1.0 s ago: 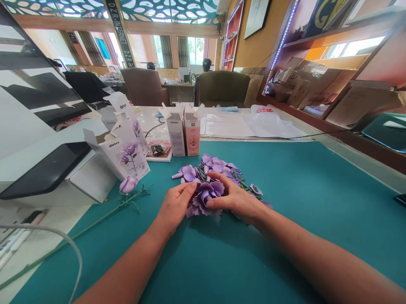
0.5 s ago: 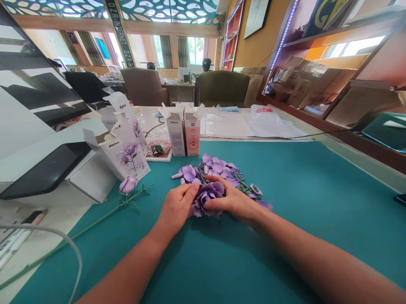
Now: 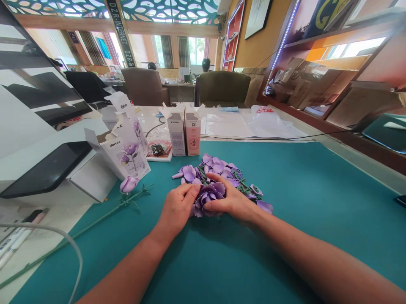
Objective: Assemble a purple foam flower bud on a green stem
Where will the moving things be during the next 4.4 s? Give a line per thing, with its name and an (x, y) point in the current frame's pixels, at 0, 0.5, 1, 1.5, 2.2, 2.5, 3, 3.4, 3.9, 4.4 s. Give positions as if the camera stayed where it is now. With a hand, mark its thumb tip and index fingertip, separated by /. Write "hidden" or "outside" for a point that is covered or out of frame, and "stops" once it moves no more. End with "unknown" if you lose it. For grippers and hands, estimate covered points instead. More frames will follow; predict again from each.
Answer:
purple flower head: (208, 198) (207, 196) (219, 185) (219, 182) (214, 181) (215, 180) (212, 185) (211, 188) stops
purple petal piece: hidden hidden hidden (204, 192) (218, 199) (218, 199) (200, 189) (199, 190) (200, 190) hidden
left hand: (200, 184)/(203, 195) (200, 181)/(200, 189) (209, 193)/(205, 202) (208, 191)/(204, 199) (223, 198)/(220, 208) (224, 198)/(221, 207) (206, 187)/(199, 186) (205, 184)/(199, 185) (205, 185)/(201, 183) (205, 185)/(205, 181)
right hand: (205, 208)/(206, 176) (207, 204)/(207, 175) (215, 189)/(215, 167) (215, 187)/(216, 165) (213, 186)/(215, 165) (214, 185)/(216, 164) (207, 196)/(212, 167) stops

